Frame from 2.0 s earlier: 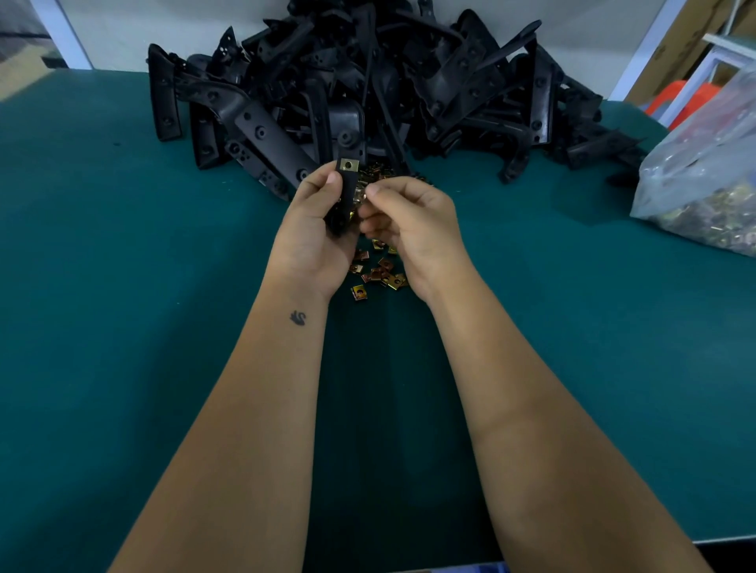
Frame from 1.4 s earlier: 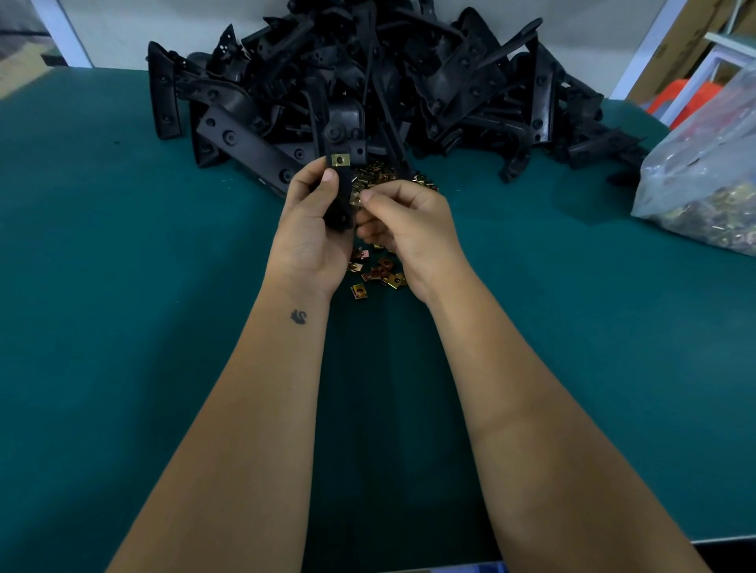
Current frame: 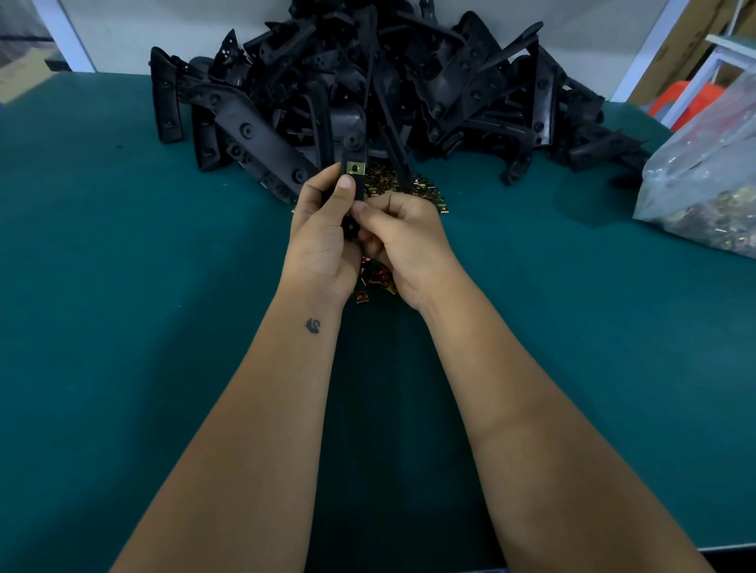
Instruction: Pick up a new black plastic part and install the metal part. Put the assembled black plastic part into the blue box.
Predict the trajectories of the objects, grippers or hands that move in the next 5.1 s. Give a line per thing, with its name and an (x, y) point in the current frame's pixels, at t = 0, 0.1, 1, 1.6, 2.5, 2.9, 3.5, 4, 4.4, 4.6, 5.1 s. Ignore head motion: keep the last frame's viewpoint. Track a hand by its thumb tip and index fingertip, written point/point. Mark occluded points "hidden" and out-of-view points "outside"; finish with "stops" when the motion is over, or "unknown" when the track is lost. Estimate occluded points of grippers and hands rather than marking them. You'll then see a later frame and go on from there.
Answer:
black L-shaped plastic part: (289, 163) (289, 164) (283, 196) (300, 190) (295, 210) (302, 187) (318, 176) (364, 192) (365, 164) (439, 169) outside
small brass clip nut: (356, 208) (355, 209) (353, 178) (388, 179) (382, 175) (395, 174) (414, 173) (429, 173) (429, 129) (523, 151) outside
left hand: (346, 181)/(346, 168) (347, 182)/(348, 170) (332, 190)/(330, 159) (366, 187)/(355, 157) (363, 187)/(348, 163) (375, 188)/(368, 163) (386, 198)/(389, 172) (341, 177)/(272, 164) (343, 168)/(324, 162) (418, 173)/(408, 166) (727, 274)/(716, 294)
right hand: (354, 209)/(354, 219) (352, 210)/(353, 220) (365, 196)/(357, 182) (370, 186)/(387, 181) (372, 184)/(383, 170) (371, 172)/(391, 148) (387, 173)/(394, 172) (403, 173)/(406, 182) (411, 169)/(413, 157) (449, 175)/(446, 165) outside

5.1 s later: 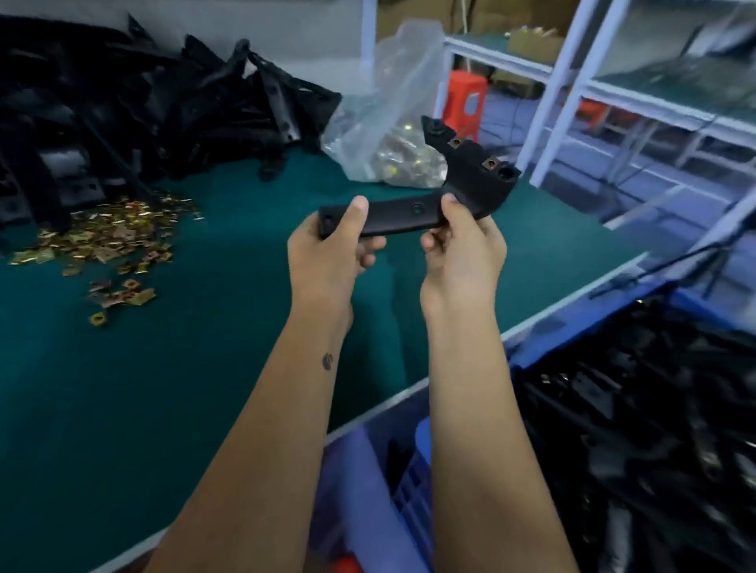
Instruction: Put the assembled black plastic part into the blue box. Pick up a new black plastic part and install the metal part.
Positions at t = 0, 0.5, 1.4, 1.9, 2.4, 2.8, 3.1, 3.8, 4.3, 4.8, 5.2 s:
black L-shaped plastic part: (430, 209) (652, 391) (586, 430) hidden hidden hidden hidden hidden hidden hidden hidden
black L-shaped plastic part: (66, 131) (66, 131) (66, 131) (66, 131) (66, 131) (66, 131) (125, 143) outside (28, 183) (27, 166) outside
small brass clip nut: (490, 164) (729, 371) hidden hidden hidden hidden hidden hidden hidden hidden hidden
left hand: (360, 201)/(358, 217) (587, 373)/(592, 381) (565, 446)/(575, 455) (402, 231)/(426, 241) (30, 256)/(59, 241) (73, 247)/(104, 243) (59, 243)/(84, 228) outside/(15, 201) outside/(35, 199) (45, 227)/(56, 191) outside/(20, 208)
right hand: (440, 204)/(448, 202) (667, 387)/(669, 389) (595, 449)/(600, 460) (430, 180)/(425, 210) (179, 202)/(174, 197) (130, 204)/(131, 183) (199, 184)/(180, 168) (87, 219)/(84, 196) (133, 194)/(110, 182) (95, 200)/(95, 205) (123, 204)/(100, 211)

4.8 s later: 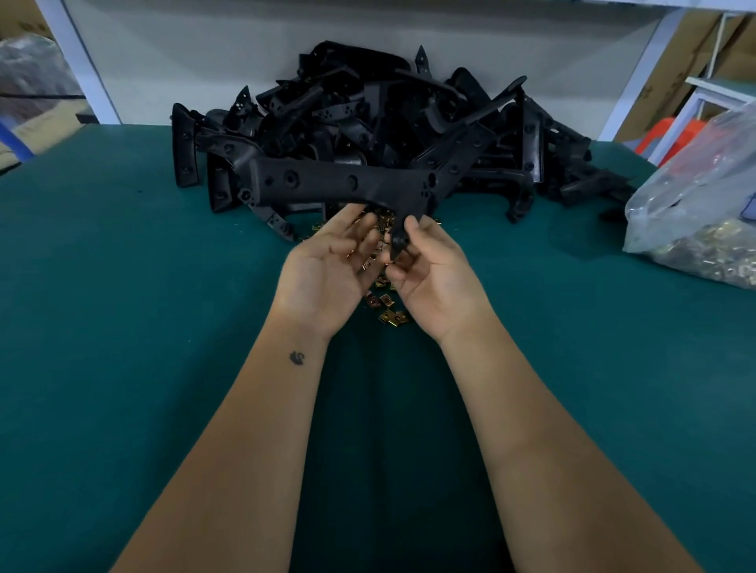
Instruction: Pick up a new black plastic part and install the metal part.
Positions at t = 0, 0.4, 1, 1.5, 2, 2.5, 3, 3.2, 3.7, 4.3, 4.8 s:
black L-shaped plastic part: (369, 185) (290, 203) (282, 214) (292, 221) (288, 223) (309, 223) (305, 221) (300, 221) (288, 223) (304, 218) (326, 225)
small brass clip nut: hidden hidden hidden hidden hidden (387, 241) (384, 241) (384, 240) (396, 237) (397, 224) (402, 221)
left hand: (357, 238)/(373, 208) (319, 215)/(333, 212) (322, 218)/(332, 215) (338, 226)/(343, 225) (334, 227)/(337, 226) (357, 228)/(359, 229) (378, 247)/(367, 233) (372, 244)/(359, 235) (350, 228)/(347, 232) (352, 232)/(360, 240) (374, 238)/(384, 251)
right hand: (399, 223)/(402, 230) (412, 229)/(395, 232) (368, 265)/(362, 237) (378, 269)/(376, 254) (353, 289)/(366, 288) (391, 246)/(386, 229) (385, 247)/(388, 227) (387, 246)/(392, 232) (395, 247)/(396, 227) (401, 235)/(398, 221) (402, 235)/(403, 215)

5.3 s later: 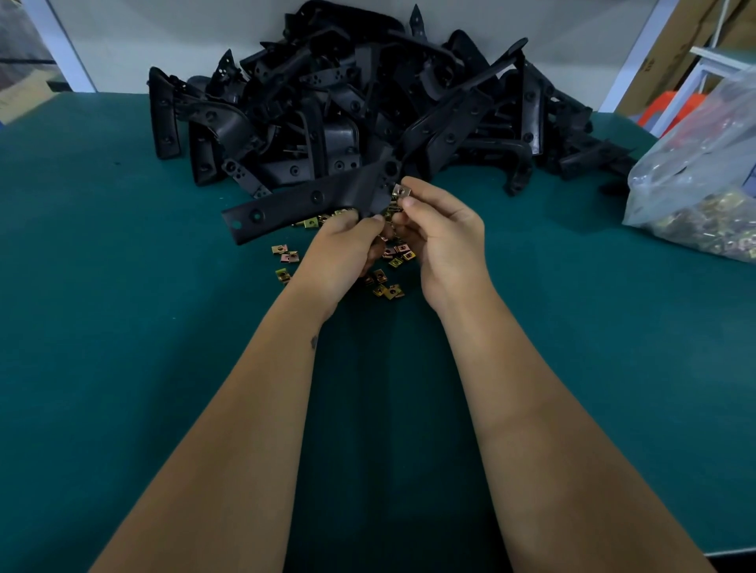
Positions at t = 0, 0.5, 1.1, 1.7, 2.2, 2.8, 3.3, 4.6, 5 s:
black L-shaped plastic part: (333, 193) (338, 192) (334, 193) (338, 193) (342, 188) (341, 186) (347, 188) (351, 194) (328, 165)
left hand: (379, 216)/(384, 237) (383, 221)/(386, 241) (380, 216)/(383, 238) (382, 220)/(387, 239) (386, 208)/(387, 242) (390, 211)/(382, 245) (393, 219)/(386, 252) (397, 233)/(396, 250) (381, 200)/(384, 229)
right hand: (402, 206)/(400, 185) (403, 206)/(401, 187) (411, 200)/(404, 191) (404, 205)/(403, 190) (402, 201)/(400, 190) (399, 197)/(398, 194) (400, 201)/(403, 207) (391, 186)/(407, 230) (395, 179)/(376, 195)

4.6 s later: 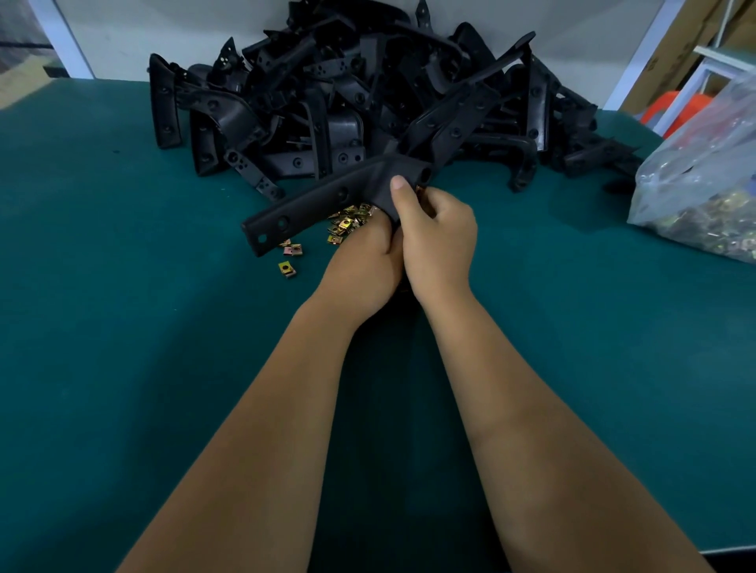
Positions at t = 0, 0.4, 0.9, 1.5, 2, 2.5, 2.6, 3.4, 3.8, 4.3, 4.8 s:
black L-shaped plastic part: (357, 187) (335, 157) (167, 192) (249, 190) (284, 175) (280, 171) (279, 174) (303, 179) (304, 184) (326, 184) (332, 173)
small brass clip nut: hidden hidden (199, 146) (284, 153) (329, 149) (326, 146) (325, 148) (354, 157) (351, 155) (369, 156) (377, 149)
small brass clip nut: hidden hidden hidden hidden (378, 198) (379, 193) (379, 193) (389, 186) (381, 189) (384, 190) (392, 190)
left hand: (403, 227)/(401, 244) (388, 194)/(390, 223) (228, 179)/(254, 195) (308, 185)/(324, 199) (372, 203)/(352, 209) (368, 201)/(349, 205) (368, 199)/(350, 205) (365, 197)/(363, 205) (349, 202)/(372, 211) (356, 201)/(378, 200) (374, 202)/(391, 196)
right hand: (397, 179)/(413, 225) (402, 172)/(383, 189) (305, 271)/(297, 252) (351, 228)/(349, 211) (374, 209)/(374, 192) (379, 204)/(380, 192) (378, 204)/(380, 193) (393, 197)/(395, 181) (382, 203)/(381, 185) (390, 204)/(387, 188) (396, 199)/(395, 184)

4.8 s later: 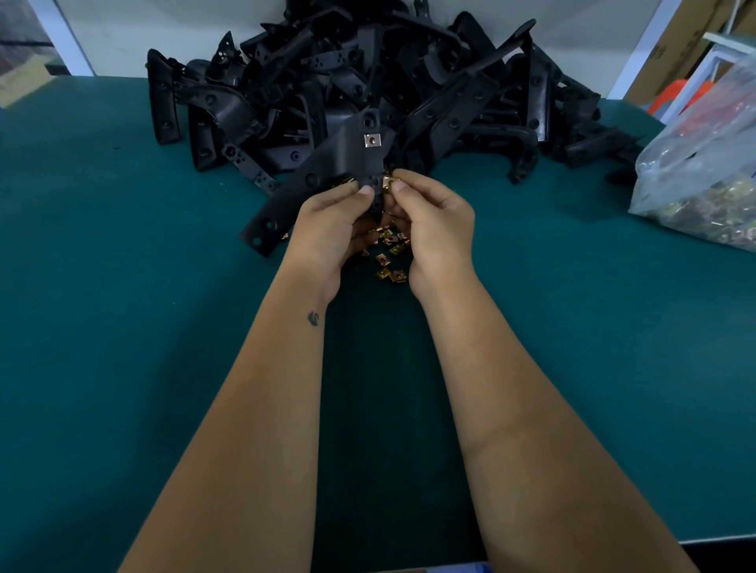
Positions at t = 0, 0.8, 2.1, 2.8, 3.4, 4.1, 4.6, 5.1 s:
black L-shaped plastic part: (327, 165) (333, 162) (329, 158) (361, 173) (360, 175) (352, 145) (406, 143) (398, 140)
small brass clip nut: (372, 141) (379, 140) (376, 142) (402, 167) (400, 170) (405, 161) (465, 143) (454, 114)
small brass clip nut: (387, 182) (387, 184) (374, 183) (384, 203) (388, 208) hidden hidden (452, 153)
left hand: (371, 194)/(387, 188) (372, 193)/(389, 189) (365, 196)/(390, 194) (370, 200)/(389, 201) (379, 203)/(403, 205) (381, 196)/(383, 196) (342, 177)/(357, 181) (340, 171)/(337, 165)
right hand: (392, 191)/(391, 176) (391, 190)/(390, 175) (389, 207)/(376, 183) (409, 177)/(400, 174) (407, 180)/(400, 180) (379, 184)/(371, 190) (443, 168)/(435, 168) (465, 176)/(415, 166)

